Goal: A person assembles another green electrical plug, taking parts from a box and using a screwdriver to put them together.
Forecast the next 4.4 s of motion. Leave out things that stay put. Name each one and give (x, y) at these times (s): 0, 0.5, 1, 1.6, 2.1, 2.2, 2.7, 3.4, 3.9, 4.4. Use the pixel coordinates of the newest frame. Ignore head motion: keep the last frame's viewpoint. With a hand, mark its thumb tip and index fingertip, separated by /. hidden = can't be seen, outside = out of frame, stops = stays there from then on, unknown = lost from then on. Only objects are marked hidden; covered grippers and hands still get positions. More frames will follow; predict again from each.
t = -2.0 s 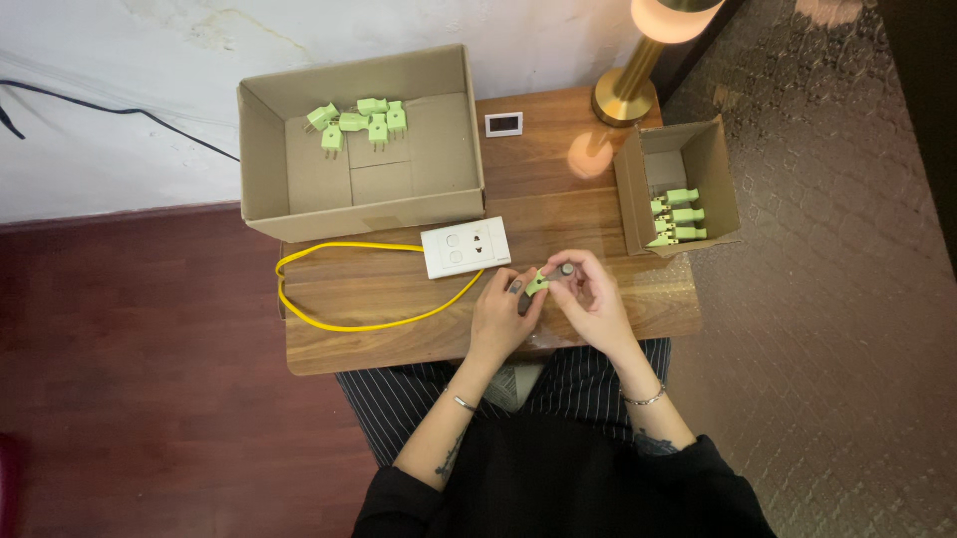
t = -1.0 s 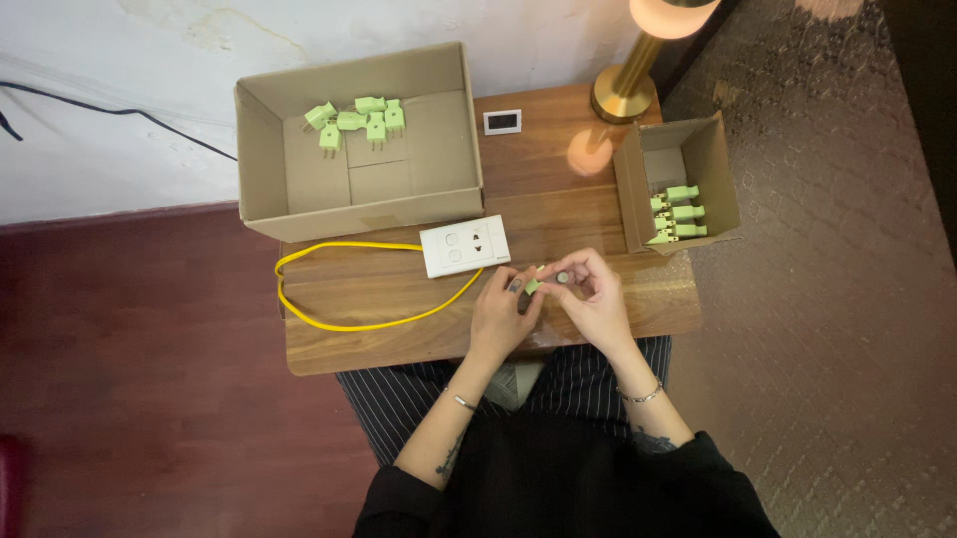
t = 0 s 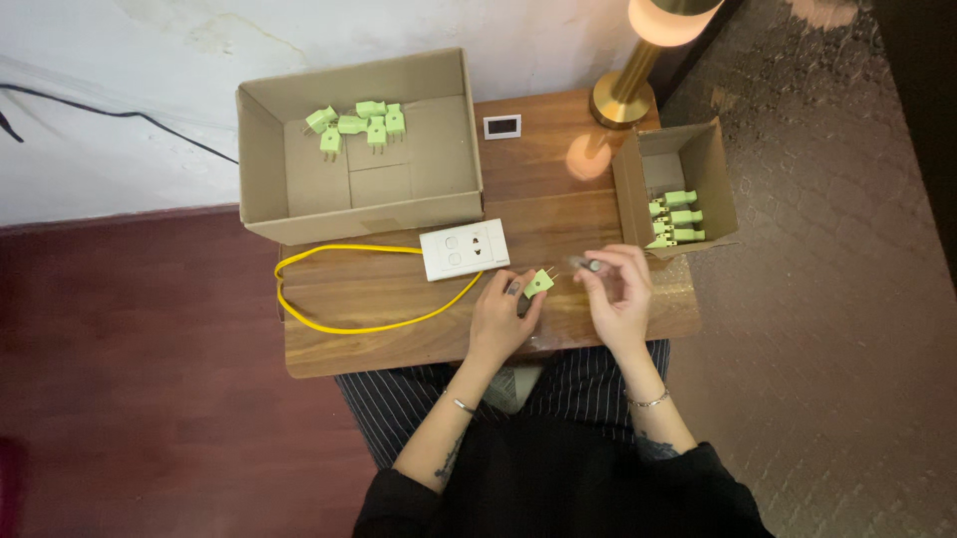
clear-handled screwdriver: (583, 263) (599, 248) stops
left hand: (541, 296)/(533, 275) (539, 297)/(529, 276) (538, 307)/(528, 286) (534, 307)/(530, 281) stops
right hand: (583, 264)/(586, 252) (604, 274)/(612, 269) (607, 278)/(622, 275) (607, 278)/(620, 272) (607, 279)/(621, 266) (608, 278)/(621, 266) (563, 302)/(563, 289) (551, 313)/(544, 281) (543, 311)/(541, 285) (543, 311)/(540, 285)

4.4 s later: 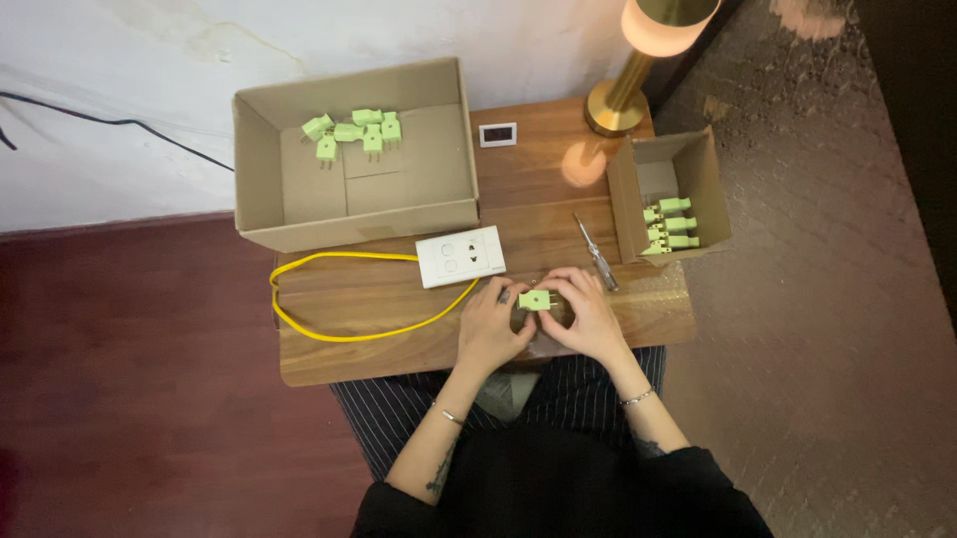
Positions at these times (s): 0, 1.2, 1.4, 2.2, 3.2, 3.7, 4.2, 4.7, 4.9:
green plug cover: (535, 300) (545, 272) (544, 274) (545, 264) stops
brass plug prong: hidden (550, 296) (550, 296) (550, 296) (552, 291) (552, 286) (558, 278) stops
right hand: (540, 318)/(537, 292) (552, 281)/(544, 267) (550, 281)/(543, 270) (559, 274)/(548, 260) (559, 296)/(555, 292) (563, 291)/(560, 286) (572, 284)/(567, 279) (560, 300)/(554, 293) (554, 309)/(553, 299)

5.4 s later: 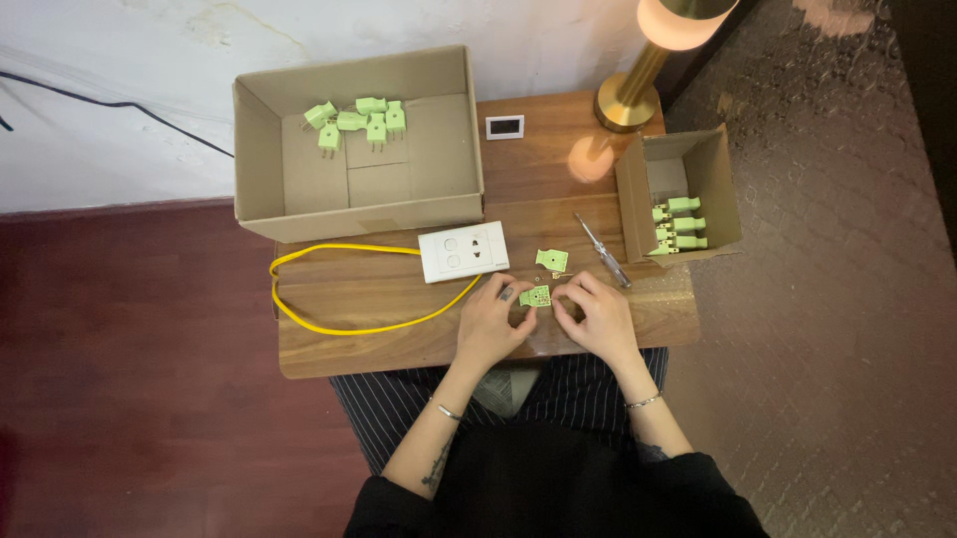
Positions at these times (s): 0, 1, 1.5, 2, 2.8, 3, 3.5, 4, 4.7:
left hand: (532, 313)/(531, 291) (532, 313)/(531, 291) (484, 300)/(484, 294) (489, 303)/(483, 304) (507, 301)/(513, 306) (515, 306)/(511, 303) (513, 298)/(505, 307) stops

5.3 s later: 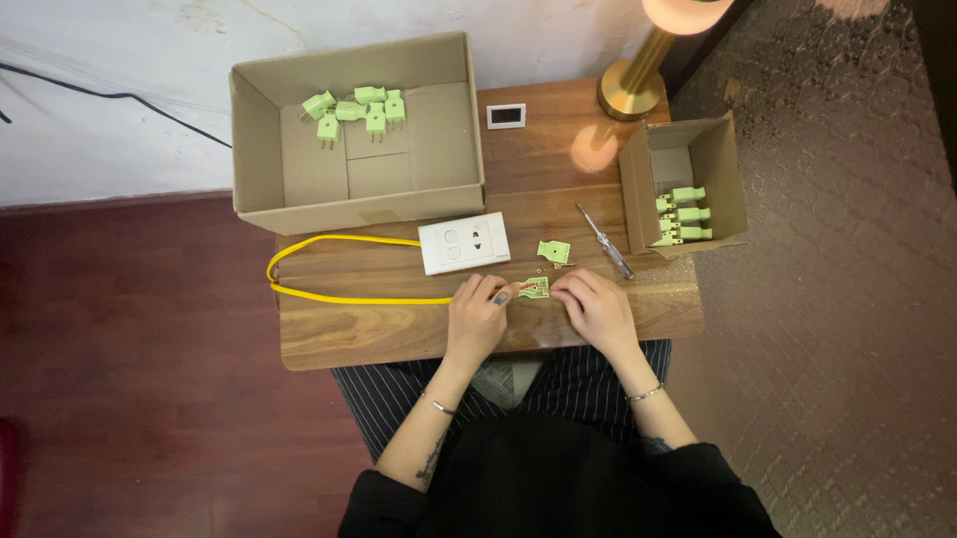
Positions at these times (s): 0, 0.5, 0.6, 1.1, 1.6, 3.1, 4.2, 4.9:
brass plug prong: (564, 265) (564, 265) (564, 265) (564, 265) (564, 265) (565, 265) (552, 281) (546, 283)
right hand: (554, 291)/(555, 292) (553, 292)/(548, 294) (554, 294)/(549, 294) (564, 294)/(551, 294) (549, 303)/(558, 306) (574, 272)/(572, 261) (557, 285)/(551, 286) (566, 292)/(558, 296)

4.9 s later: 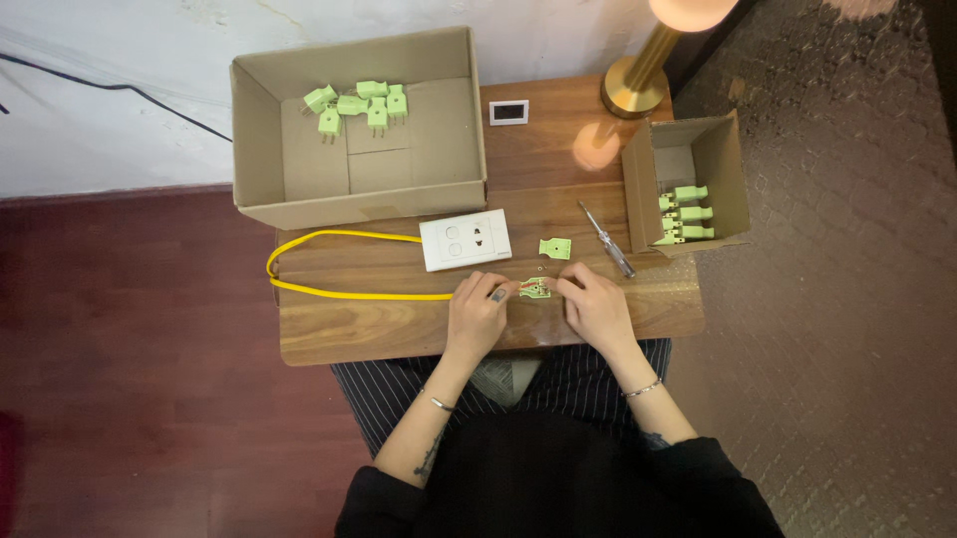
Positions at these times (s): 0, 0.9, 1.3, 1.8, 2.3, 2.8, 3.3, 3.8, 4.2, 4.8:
right hand: (567, 290)/(559, 294) (547, 300)/(544, 299) (546, 303)/(545, 301) (546, 300)/(547, 302) (548, 299)/(545, 300) (548, 300)/(545, 300) (554, 293)/(548, 288) (568, 270)/(563, 254) (571, 267)/(570, 260) (579, 266)/(580, 256)

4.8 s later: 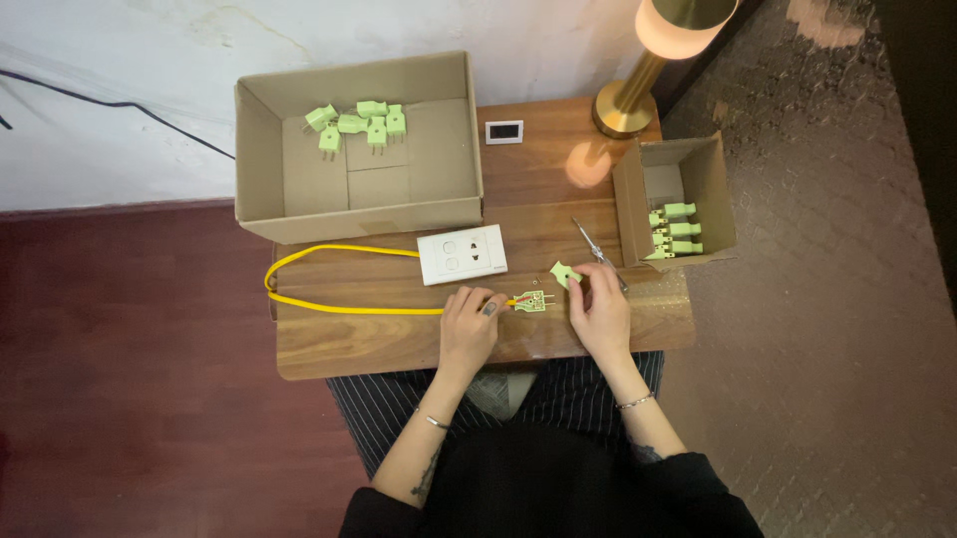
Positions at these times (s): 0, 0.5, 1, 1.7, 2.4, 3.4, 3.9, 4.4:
green plug cover: (564, 273) (561, 276) (561, 281) (531, 303) stops
right hand: (574, 281)/(574, 271) (561, 287)/(568, 267) (564, 291)/(563, 270) (534, 311)/(530, 291) (533, 312)/(529, 293) (532, 313)/(531, 293) (532, 314)/(530, 294) (536, 322)/(534, 301)

